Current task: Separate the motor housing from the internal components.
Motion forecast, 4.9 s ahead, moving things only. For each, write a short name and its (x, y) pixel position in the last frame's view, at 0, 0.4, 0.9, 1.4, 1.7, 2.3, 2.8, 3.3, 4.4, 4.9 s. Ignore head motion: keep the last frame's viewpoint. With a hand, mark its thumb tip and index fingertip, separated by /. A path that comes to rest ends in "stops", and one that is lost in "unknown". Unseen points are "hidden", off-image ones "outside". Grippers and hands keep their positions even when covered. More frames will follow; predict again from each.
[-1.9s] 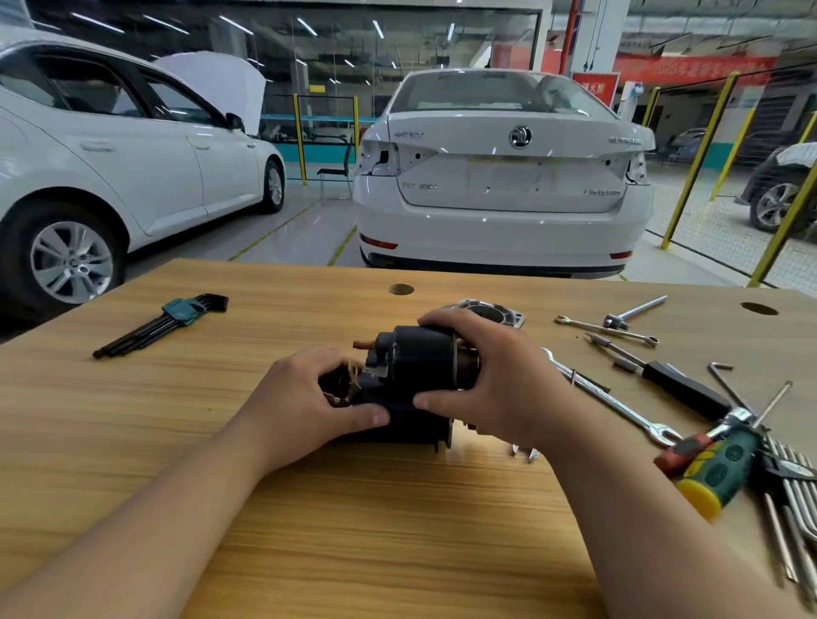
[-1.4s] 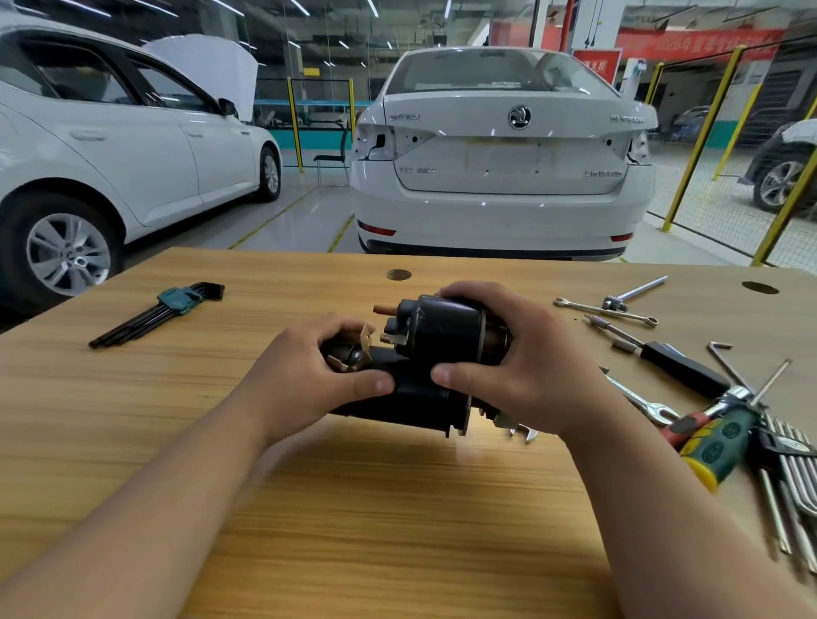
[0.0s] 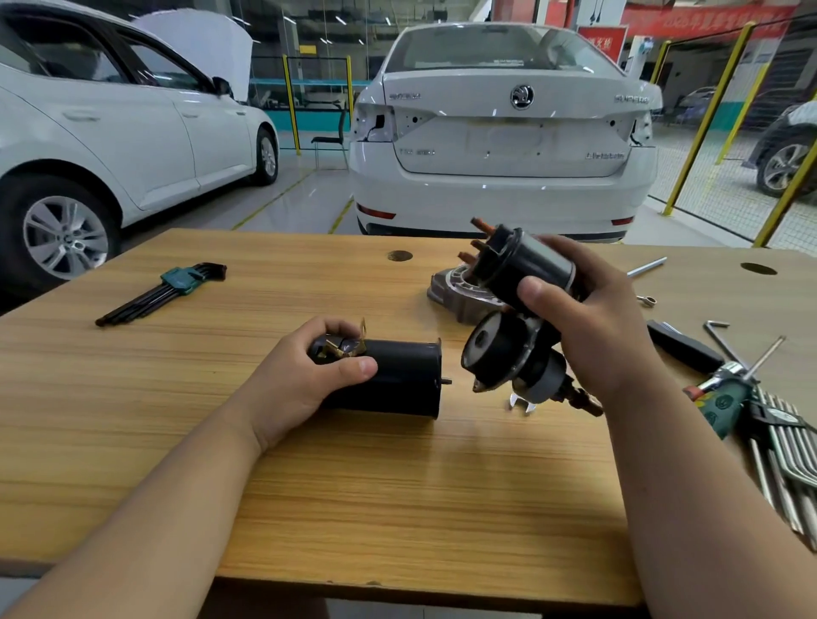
black cylindrical motor housing: (380, 376) (351, 354) (350, 362) (351, 374) (310, 370) (321, 370) (346, 348) (348, 350) (401, 353) (471, 328)
solenoid and drive gear assembly: (523, 316) (502, 351) (455, 357) (464, 358) (523, 348) stops
left hand: (373, 367)/(368, 335) (324, 324)/(355, 326) (324, 328)/(346, 323) (328, 341)/(335, 320) (322, 346)/(324, 313) (347, 367)/(334, 297) (383, 394)/(343, 324) (388, 397)/(352, 325) (448, 402)/(408, 305) (518, 369)/(471, 292)
right hand: (522, 284)/(519, 237) (479, 327)/(479, 285) (426, 301)/(436, 304) (435, 284)/(432, 268) (310, 410)/(323, 329) (291, 406)/(318, 323) (308, 397)/(328, 262) (346, 320)/(362, 307) (405, 295)/(408, 298) (478, 277)/(477, 285)

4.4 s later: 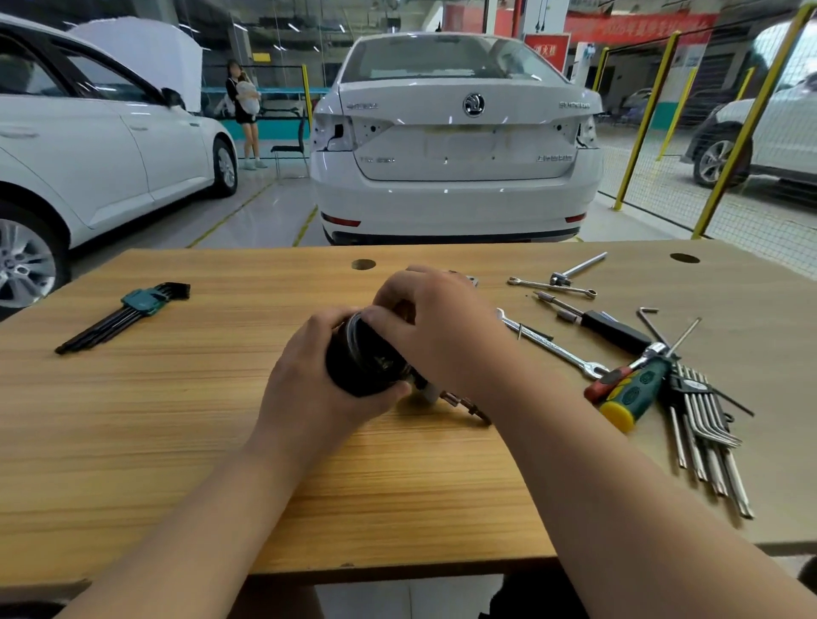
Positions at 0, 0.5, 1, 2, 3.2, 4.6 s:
black cylindrical motor housing: (364, 357) (427, 330) (403, 326) (411, 335) (436, 356) (417, 361)
left hand: (410, 399)/(366, 314) (470, 363)/(426, 297) (441, 354)/(408, 300) (440, 370)/(403, 296) (484, 395)/(431, 316) (454, 399)/(415, 314)
right hand: (363, 305)/(367, 307) (430, 284)/(431, 290) (559, 314)/(578, 310) (553, 313)/(564, 314) (571, 334)/(555, 324) (453, 341)/(438, 317)

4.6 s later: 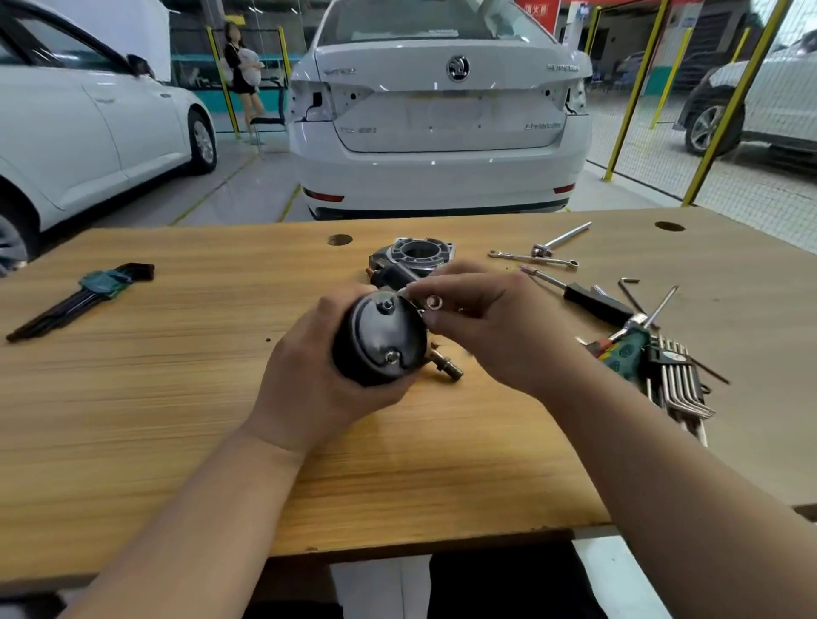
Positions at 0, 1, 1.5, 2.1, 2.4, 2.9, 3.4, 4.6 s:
black cylindrical motor housing: (379, 338) (377, 364) (381, 361) stops
short steel socket: (434, 303) (437, 330) (466, 319) (425, 343) (429, 346) (423, 335) (423, 337) (460, 330)
left hand: (419, 377)/(377, 288) (414, 386)/(383, 309) (413, 384)/(380, 308) (404, 377)/(386, 307) (402, 379)/(389, 312) (401, 380)/(383, 312) stops
right hand: (419, 316)/(401, 291) (443, 334)/(427, 323) (466, 313)/(440, 306) (428, 335)/(427, 338) (434, 325)/(435, 342) (430, 315)/(431, 339) (427, 309)/(429, 345) (455, 344)/(441, 332)

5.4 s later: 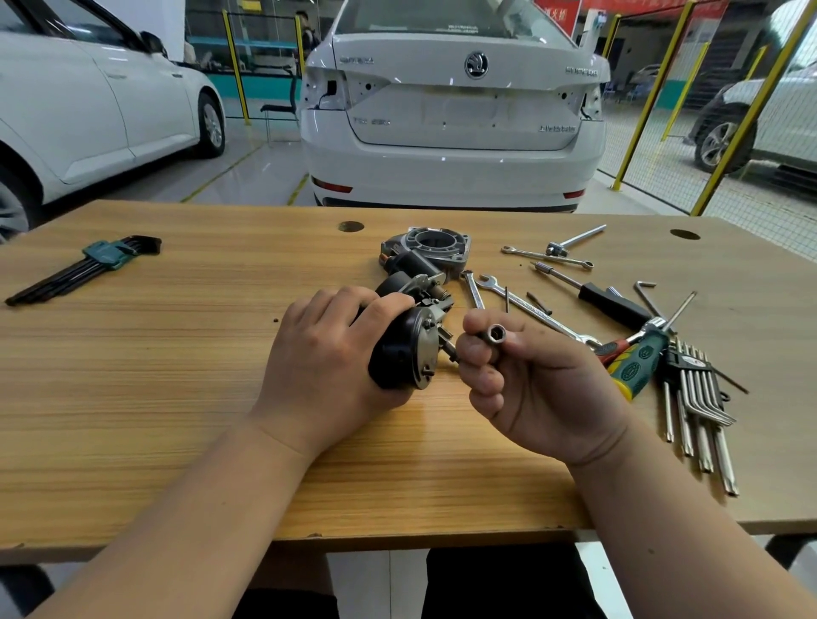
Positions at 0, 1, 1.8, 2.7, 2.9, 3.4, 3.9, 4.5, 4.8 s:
black cylindrical motor housing: (396, 348) (395, 345) (393, 337) (407, 350) (412, 351) (408, 342) (387, 331) (394, 335) (395, 335)
short steel socket: (494, 334) hidden (562, 307) stops
long steel socket: (614, 292) hidden hidden hidden hidden (543, 251) (445, 317) (433, 304) (432, 306)
left hand: (407, 370)/(402, 294) (414, 369)/(402, 296) (404, 358)/(395, 294) (415, 371)/(407, 304) (426, 367)/(417, 307) (420, 364)/(413, 292) (409, 354)/(386, 276) (411, 357)/(394, 282) (412, 358)/(397, 282)
right hand: (493, 342)/(459, 325) (512, 269)/(513, 270) (584, 288)/(610, 296) (616, 280)/(610, 279) (605, 291)/(624, 291) (540, 226)/(543, 222) (428, 340)/(444, 315) (435, 283)/(450, 329) (432, 278)/(444, 325)

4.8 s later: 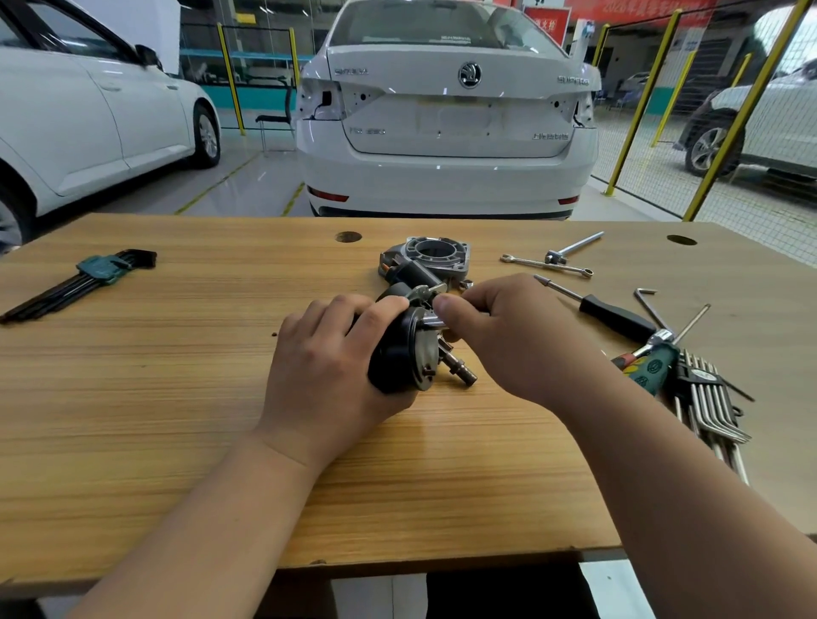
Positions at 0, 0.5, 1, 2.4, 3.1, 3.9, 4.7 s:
black cylindrical motor housing: (397, 350) (401, 355) (398, 352) (393, 349) (390, 370) (385, 372) (333, 361)
long steel socket: (435, 322) (439, 329) (454, 321) (449, 323) (435, 355) (425, 358) (425, 354)
left hand: (414, 373)/(398, 296) (418, 376)/(397, 308) (410, 376)/(396, 306) (400, 385)/(386, 310) (425, 426)/(387, 345) (418, 385)/(393, 341) (428, 355)/(405, 322)
right hand: (434, 292)/(447, 339) (434, 295)/(455, 351) (420, 311)/(442, 333) (421, 324)/(423, 308) (423, 352)/(426, 335) (418, 352)/(419, 319) (418, 344)/(418, 335)

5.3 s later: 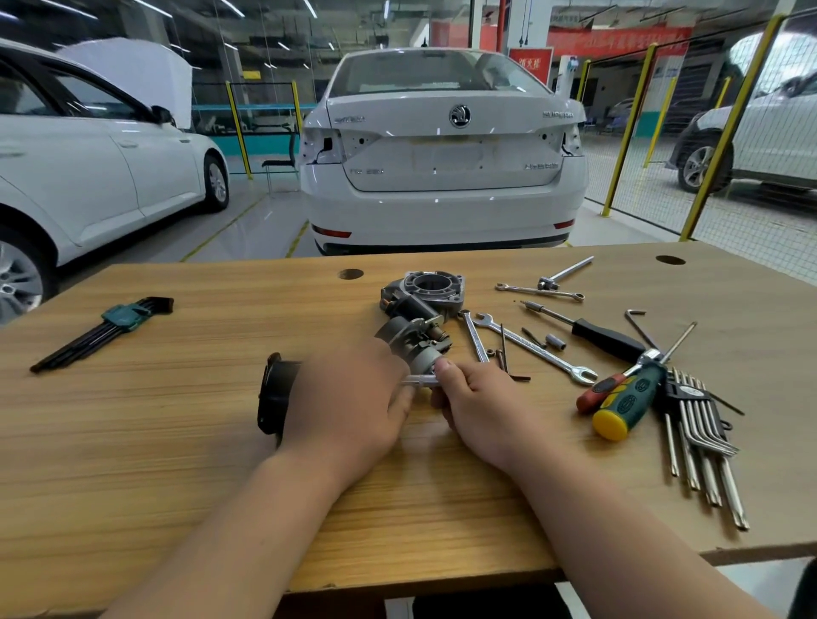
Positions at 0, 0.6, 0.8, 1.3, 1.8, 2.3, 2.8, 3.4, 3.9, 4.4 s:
long steel socket: (423, 380) (418, 382) (416, 385) (455, 373) (448, 371) (453, 373) (431, 422) (431, 416) (427, 423) hidden
left hand: (407, 388)/(390, 387) (410, 385)/(391, 385) (411, 392)/(395, 377) (409, 398)/(394, 365) (408, 403)/(396, 386) (407, 412)/(399, 376) (403, 412)/(393, 372) (398, 409)/(392, 359) (398, 420)/(392, 363) (411, 430)/(391, 368)
right hand: (434, 356)/(433, 401) (418, 371)/(419, 403) (419, 379)/(419, 398) (446, 382)/(443, 375) (460, 364)/(435, 369) (461, 371)/(449, 369) (409, 378)/(403, 395) (394, 374)/(391, 385) (392, 390)/(396, 389) (536, 350)/(529, 351)

